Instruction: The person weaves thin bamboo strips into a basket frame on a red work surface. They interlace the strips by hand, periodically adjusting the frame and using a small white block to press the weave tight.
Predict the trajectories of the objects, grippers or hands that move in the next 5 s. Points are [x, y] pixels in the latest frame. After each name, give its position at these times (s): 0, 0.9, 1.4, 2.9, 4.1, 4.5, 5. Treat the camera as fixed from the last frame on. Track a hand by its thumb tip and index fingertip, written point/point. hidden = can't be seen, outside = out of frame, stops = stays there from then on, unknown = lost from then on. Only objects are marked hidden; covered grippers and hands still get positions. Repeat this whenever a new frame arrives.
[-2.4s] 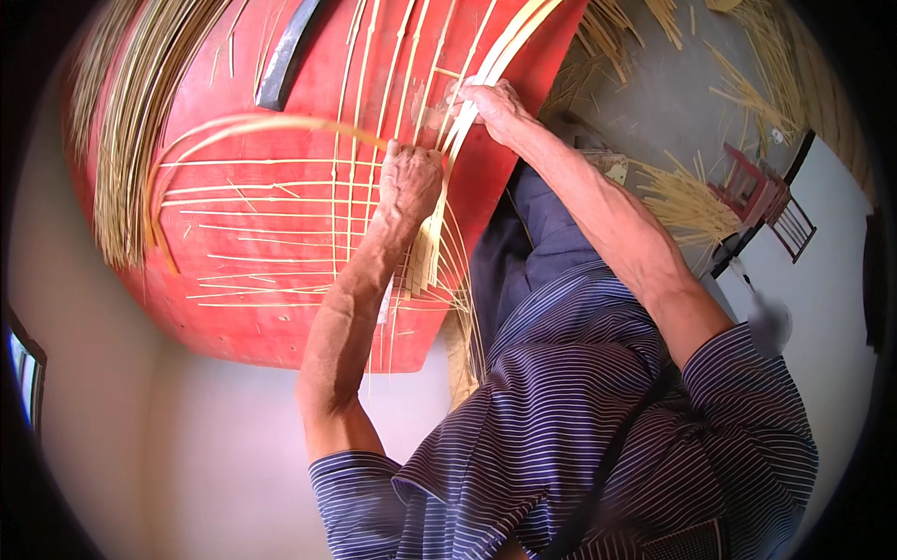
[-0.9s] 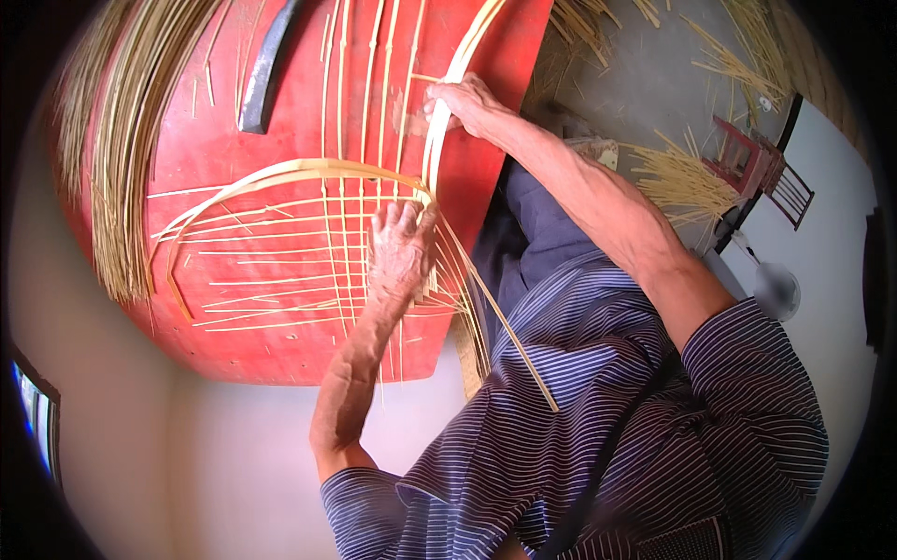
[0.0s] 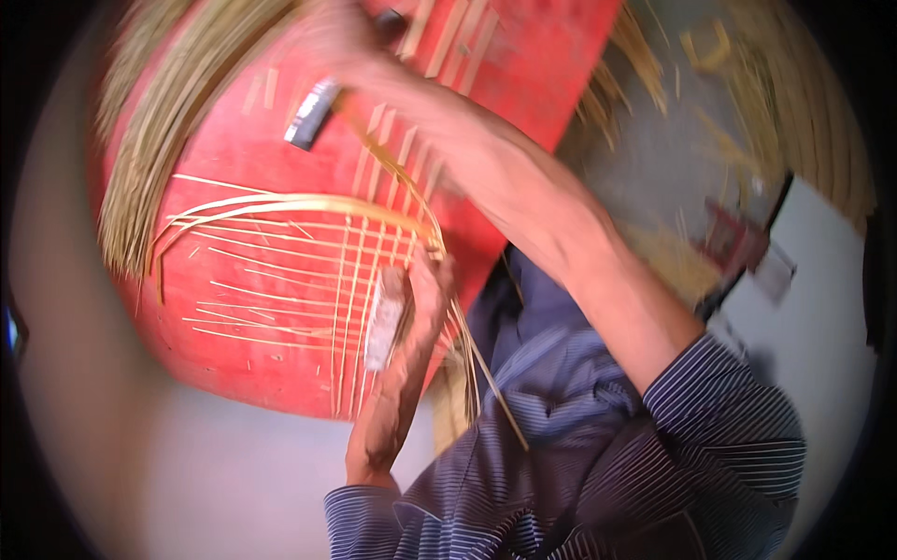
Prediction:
woven bamboo strip basket frame: [370, 266] [370, 280] [396, 292] [381, 282] [382, 269] [385, 268] [355, 275]
left hand: [443, 258]/[434, 252] [434, 257]/[428, 239] [394, 262]/[393, 246] [377, 237]/[374, 219] [378, 208]/[361, 184] [393, 206]/[385, 183] [396, 200]/[374, 181]
right hand: [359, 24]/[364, 24] [431, 266]/[432, 256] [429, 271]/[420, 253] [430, 263]/[414, 231] [433, 192]/[424, 181] [414, 189]/[404, 183] [400, 236]/[397, 208]

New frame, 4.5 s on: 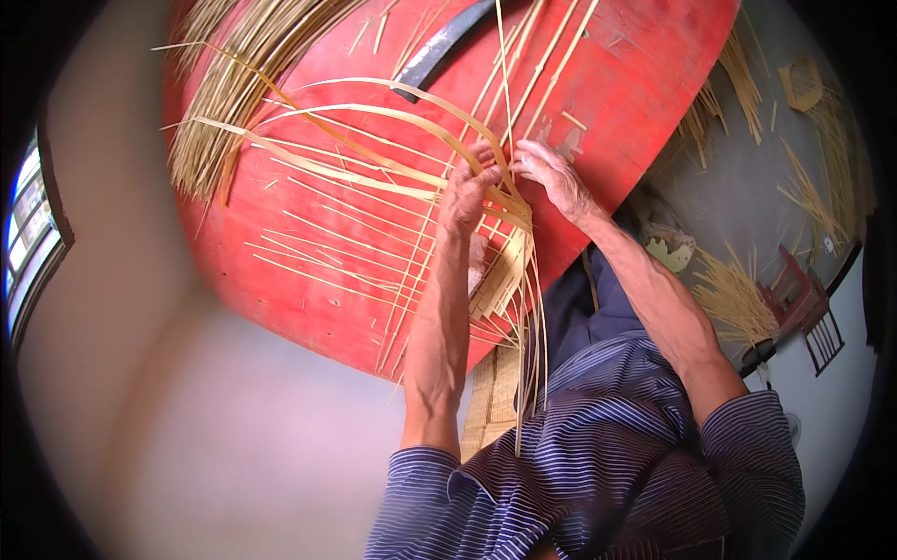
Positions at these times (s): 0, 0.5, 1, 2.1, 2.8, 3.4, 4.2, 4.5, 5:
woven bamboo strip basket frame: [479, 227] [446, 227] [452, 226] [463, 220] [458, 225] [452, 228] [462, 228] stops
left hand: [502, 167]/[497, 142] [506, 161]/[487, 137] [499, 181]/[477, 162] [507, 240]/[513, 239] [499, 244]/[510, 241] [494, 234]/[500, 234] [449, 194]/[450, 180] [467, 204]/[449, 197] [454, 158]/[455, 154]
right hand: [527, 155]/[516, 147] [502, 199]/[505, 170] [503, 199]/[498, 182] [506, 194]/[511, 221] [513, 228]/[510, 201] [513, 224]/[509, 206] [503, 227]/[501, 205] [500, 230]/[492, 206] [507, 228]/[483, 203]

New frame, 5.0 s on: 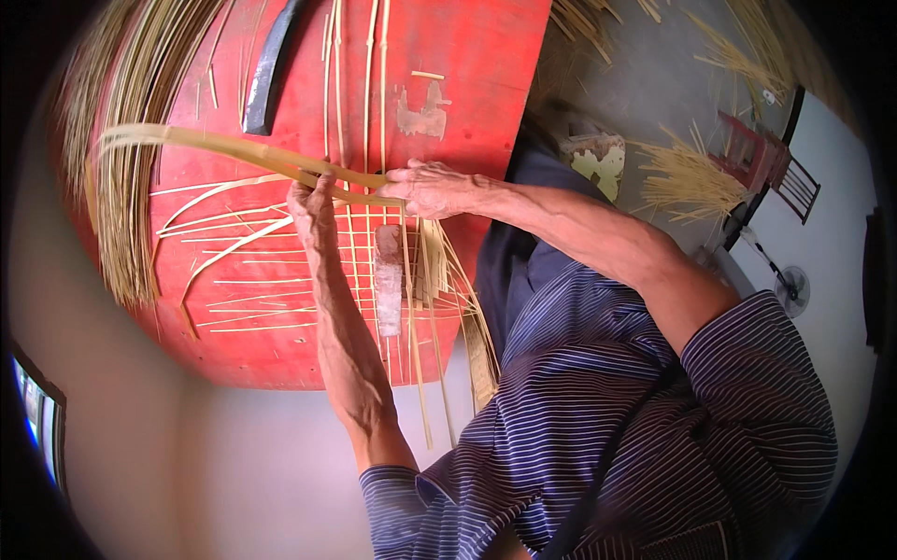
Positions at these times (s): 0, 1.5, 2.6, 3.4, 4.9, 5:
woven bamboo strip basket frame: [364, 231] [351, 246] [359, 232] [363, 229] [360, 222] [367, 227]
left hand: [328, 168]/[329, 163] [393, 212]/[400, 206] [306, 185]/[315, 185] [321, 192]/[304, 176] [309, 183]/[293, 179] [310, 206]/[304, 193]
right hand: [412, 209]/[379, 195] [392, 190]/[385, 182] [396, 196]/[368, 172] [396, 195]/[362, 182] [353, 183]/[339, 158] [365, 173]/[344, 157]

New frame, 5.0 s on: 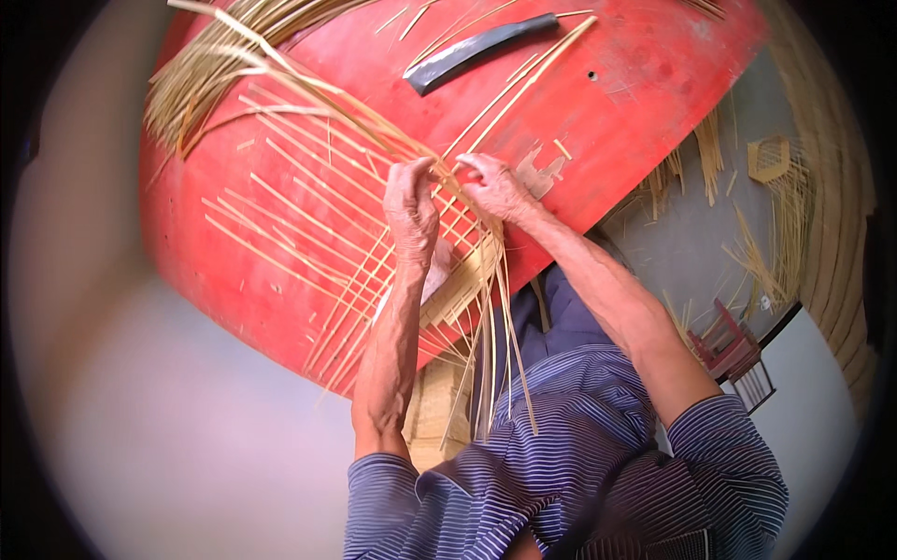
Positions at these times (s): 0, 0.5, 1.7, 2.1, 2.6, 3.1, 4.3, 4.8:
woven bamboo strip basket frame: [446, 227] [408, 249] [428, 229] [428, 225] [429, 227] [427, 227] [412, 224] [419, 222]
left hand: [425, 175]/[430, 161] [448, 167]/[458, 162] [473, 185]/[465, 175] [476, 190]/[471, 179] [478, 189]/[473, 183] [466, 192]/[460, 180] [408, 156]/[395, 162] [416, 137]/[418, 132]
right hand: [466, 185]/[458, 162] [459, 173]/[461, 168] [463, 148]/[470, 156] [477, 168]/[473, 165] [485, 187]/[481, 184] [475, 203]/[473, 186] [459, 216]/[443, 192] [464, 212]/[449, 190]

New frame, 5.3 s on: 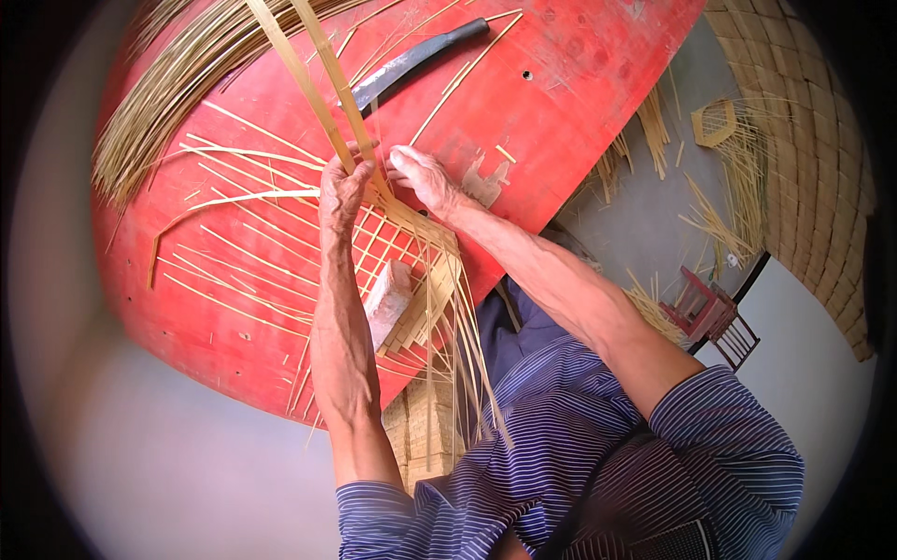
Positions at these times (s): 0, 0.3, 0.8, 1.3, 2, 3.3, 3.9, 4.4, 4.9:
woven bamboo strip basket frame: [376, 241] [380, 246] [359, 269] [377, 256] [388, 266] [371, 251] [374, 251] [372, 248] [356, 254]
left hand: [373, 159]/[372, 139] [373, 153]/[355, 138] [401, 218]/[418, 209] [423, 196]/[398, 188] [381, 189]/[377, 182] [339, 193]/[339, 181] [320, 143]/[322, 143] [338, 155]/[334, 135] [346, 158]/[352, 143]
right hand: [394, 154]/[385, 158] [388, 190]/[382, 175] [405, 202]/[395, 189] [414, 202]/[406, 186] [415, 200]/[410, 188] [409, 216]/[384, 188] [411, 221]/[378, 196] [419, 144]/[414, 136] [361, 131]/[352, 141]

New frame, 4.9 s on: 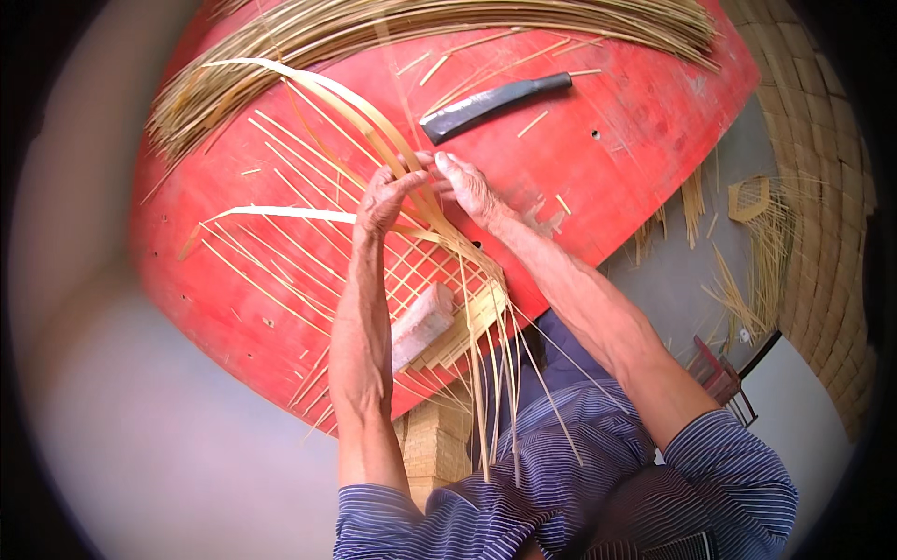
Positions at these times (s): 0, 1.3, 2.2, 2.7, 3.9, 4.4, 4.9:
woven bamboo strip basket frame: [409, 269] [414, 279] [422, 274] [423, 274] [433, 270] [432, 271] [423, 273]
left hand: [420, 175]/[428, 162] [438, 223]/[431, 207] [460, 219]/[450, 207] [456, 216]/[445, 205] [396, 213]/[396, 206] [403, 214]/[405, 209] [348, 217]/[346, 225]
right hand: [441, 154]/[425, 160] [454, 197]/[449, 197] [466, 205]/[457, 207] [464, 215]/[460, 208] [463, 218]/[462, 209] [455, 217]/[470, 220] [453, 217]/[476, 218]

